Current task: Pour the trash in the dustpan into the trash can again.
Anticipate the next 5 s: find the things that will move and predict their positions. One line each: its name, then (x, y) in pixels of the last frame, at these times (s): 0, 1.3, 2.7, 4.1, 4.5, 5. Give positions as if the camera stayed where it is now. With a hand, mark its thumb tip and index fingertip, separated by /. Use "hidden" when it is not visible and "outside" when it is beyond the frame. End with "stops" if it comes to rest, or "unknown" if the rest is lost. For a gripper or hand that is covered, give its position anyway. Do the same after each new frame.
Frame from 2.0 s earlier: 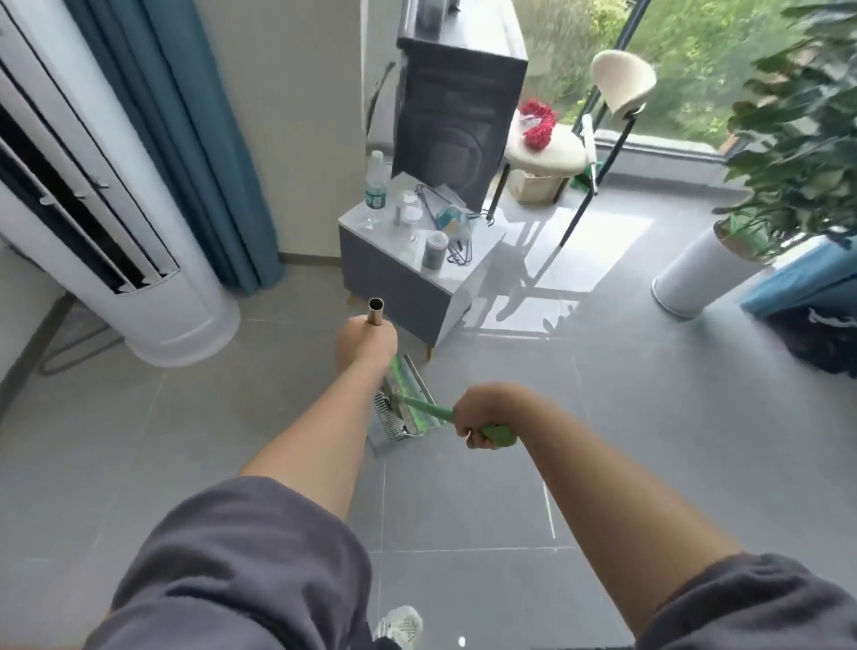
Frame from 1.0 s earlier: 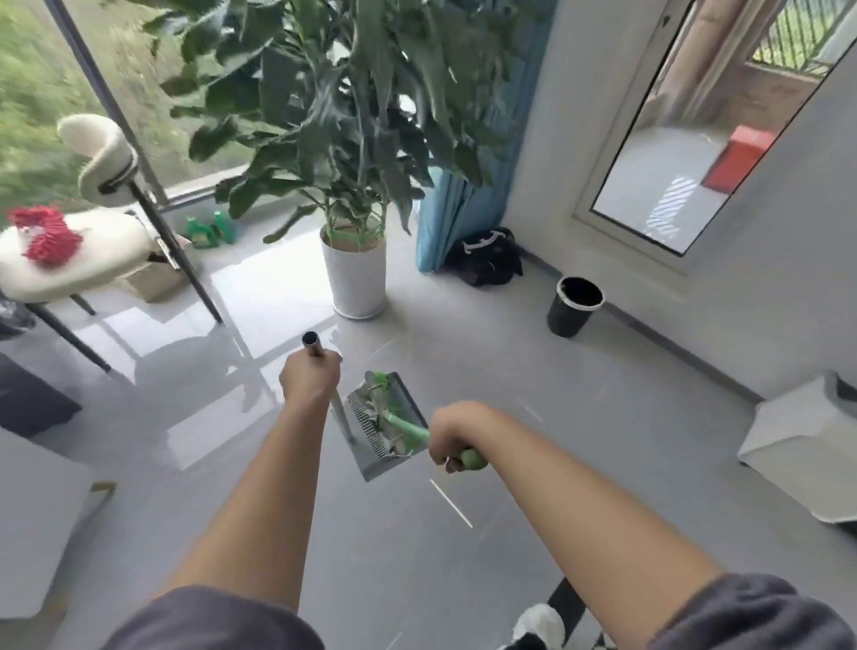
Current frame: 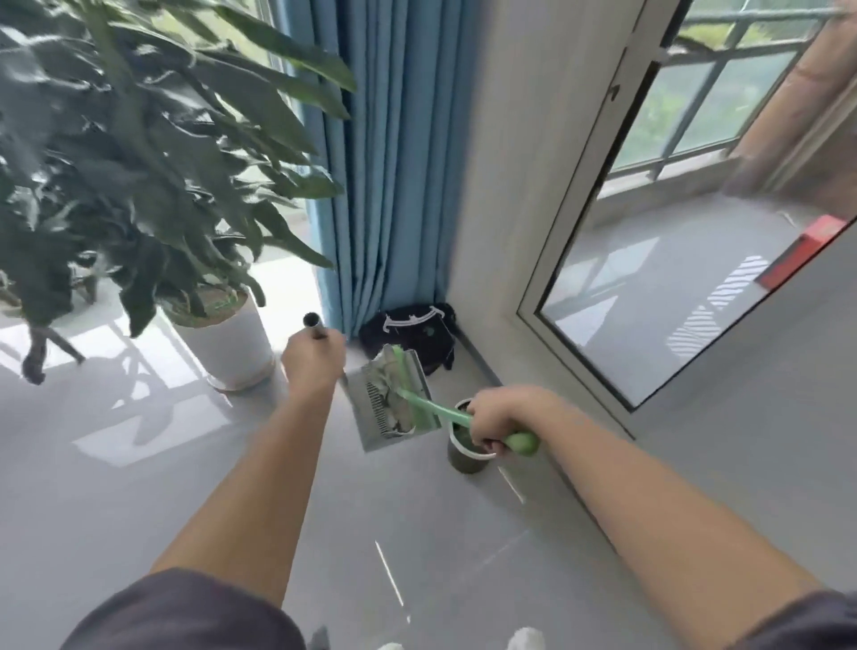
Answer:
green broom: (431, 406) (621, 403) (641, 440) (627, 436) (638, 451) (565, 440)
gray long-handled dustpan: (382, 405) (554, 371) (565, 393) (573, 373) (553, 375) (458, 505)
pile of paper scraps: (395, 402) (482, 394) (488, 412) (475, 433) stops
left hand: (328, 336)/(336, 350) (565, 402)/(560, 398) (557, 455)/(564, 456) (551, 459)/(545, 451) (521, 449)/(525, 445) (391, 470)/(409, 466)
right hand: (489, 434)/(484, 442) (652, 419)/(652, 421) (675, 446)/(675, 456) (664, 435)/(655, 439) (664, 444)/(671, 452) (573, 431)/(575, 432)

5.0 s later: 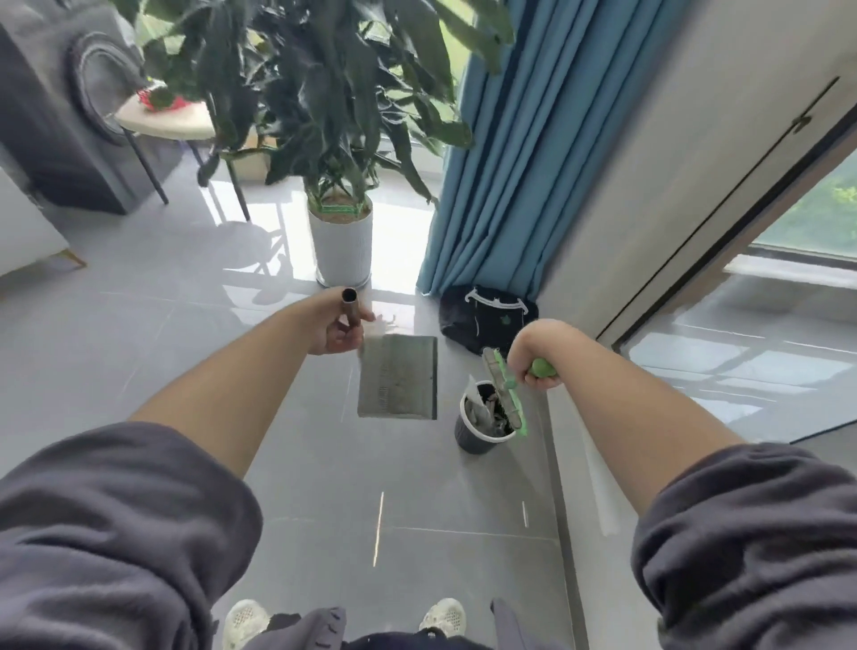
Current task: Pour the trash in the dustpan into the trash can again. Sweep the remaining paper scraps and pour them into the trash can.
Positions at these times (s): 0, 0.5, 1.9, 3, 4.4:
green broom: (513, 382) (163, 325) outside outside outside
gray long-handled dustpan: (395, 377) (44, 450) outside outside outside
left hand: (359, 319)/(373, 322) (27, 292)/(23, 310) outside outside outside
right hand: (526, 381)/(522, 376) (198, 333)/(175, 314) outside outside outside

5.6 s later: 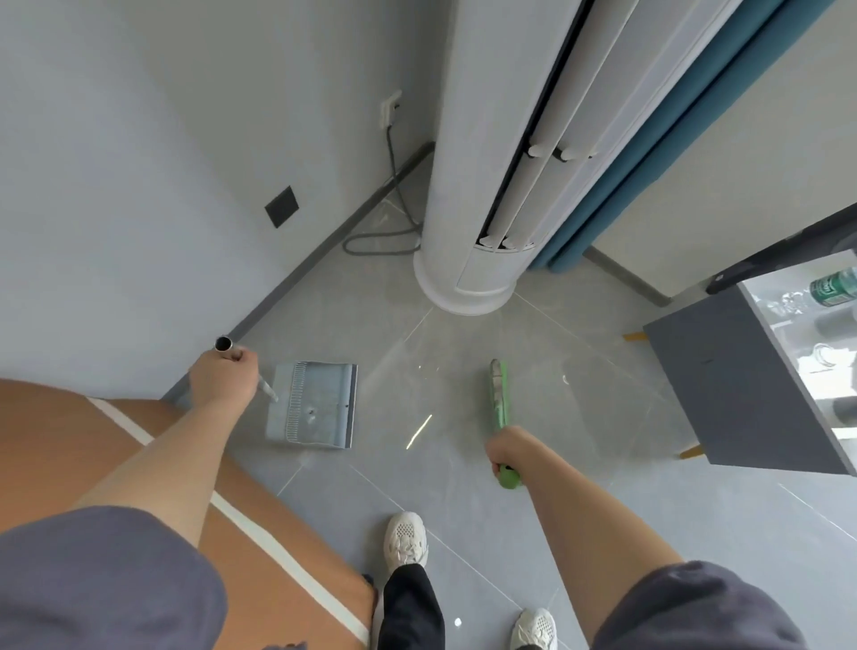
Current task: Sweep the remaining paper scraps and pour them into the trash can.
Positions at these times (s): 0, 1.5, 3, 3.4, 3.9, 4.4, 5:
green broom: (501, 415) (404, 455) outside hidden hidden hidden hidden
gray long-handled dustpan: (311, 403) (290, 437) outside outside hidden hidden hidden
left hand: (236, 349)/(247, 376) (238, 370)/(241, 396) outside outside unknown
right hand: (495, 454)/(497, 459) (418, 482)/(419, 478) outside unknown

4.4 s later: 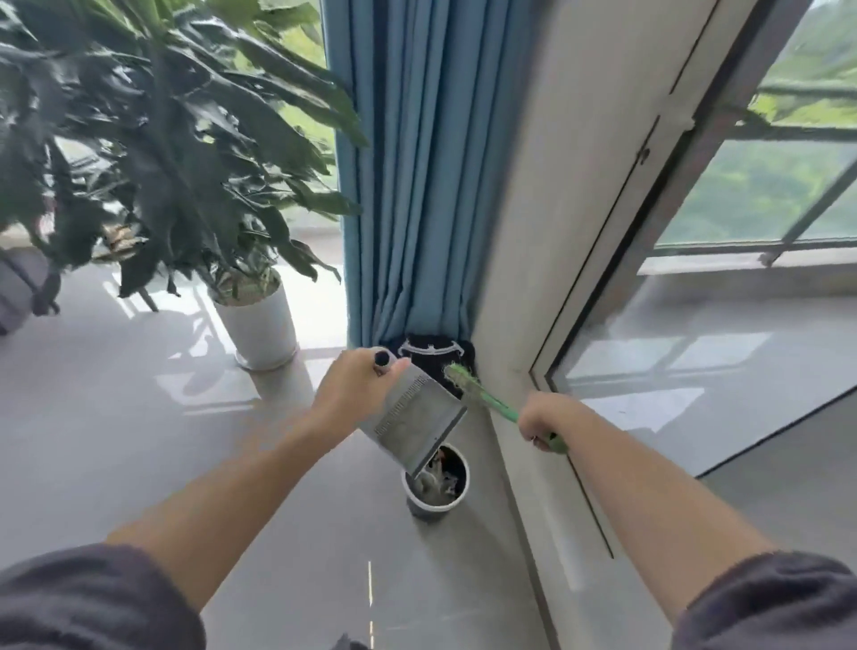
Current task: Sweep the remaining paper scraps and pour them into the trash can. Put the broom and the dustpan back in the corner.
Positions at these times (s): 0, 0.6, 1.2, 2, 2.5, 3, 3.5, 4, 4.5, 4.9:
green broom: (497, 405) (531, 449) (528, 466) (538, 470) (532, 467) (548, 519) (492, 504) (225, 481) outside outside
gray long-handled dustpan: (412, 417) (466, 447) (461, 460) (473, 454) (473, 437) (479, 454) (441, 484) (135, 513) outside outside
left hand: (405, 357)/(385, 386) (441, 554)/(430, 540) (387, 554)/(386, 570) (358, 589)/(350, 588) (369, 434)/(363, 440) (426, 380)/(421, 392) (376, 386)/(364, 399) (87, 401)/(98, 411) outside outside
right hand: (533, 431)/(529, 433) (567, 479)/(565, 487) (553, 498)/(554, 512) (556, 505)/(560, 514) (550, 477)/(547, 481) (565, 479)/(559, 482) (499, 445)/(487, 457) (207, 416)/(197, 439) outside outside

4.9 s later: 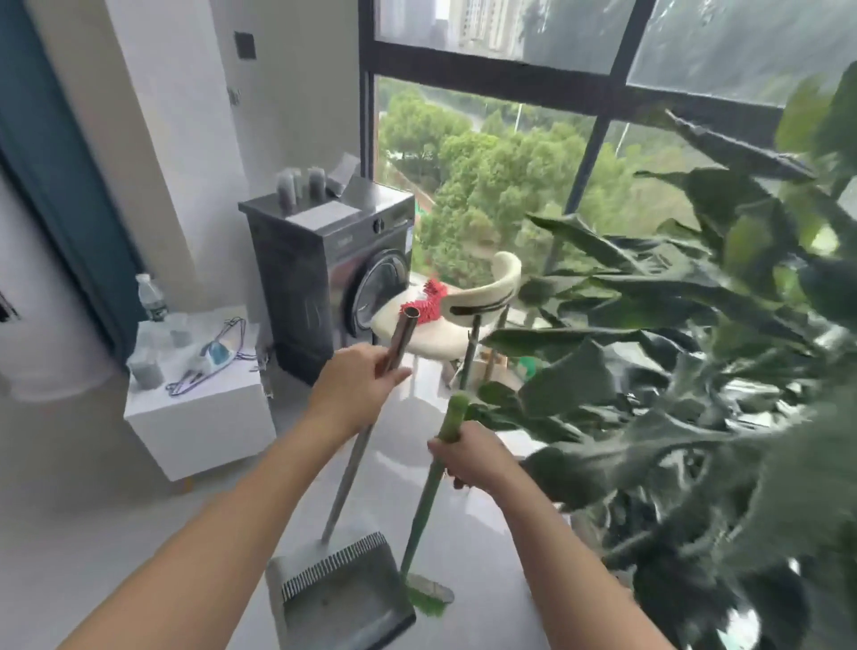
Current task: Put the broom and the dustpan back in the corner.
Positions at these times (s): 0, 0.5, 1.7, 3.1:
green broom: (428, 493) (500, 315) (741, 272) outside
gray long-handled dustpan: (340, 592) (446, 314) (698, 242) outside
left hand: (407, 366)/(391, 382) (505, 244)/(501, 243) (772, 218)/(763, 216) outside
right hand: (430, 444)/(438, 461) (502, 287)/(512, 292) (762, 259)/(766, 263) outside

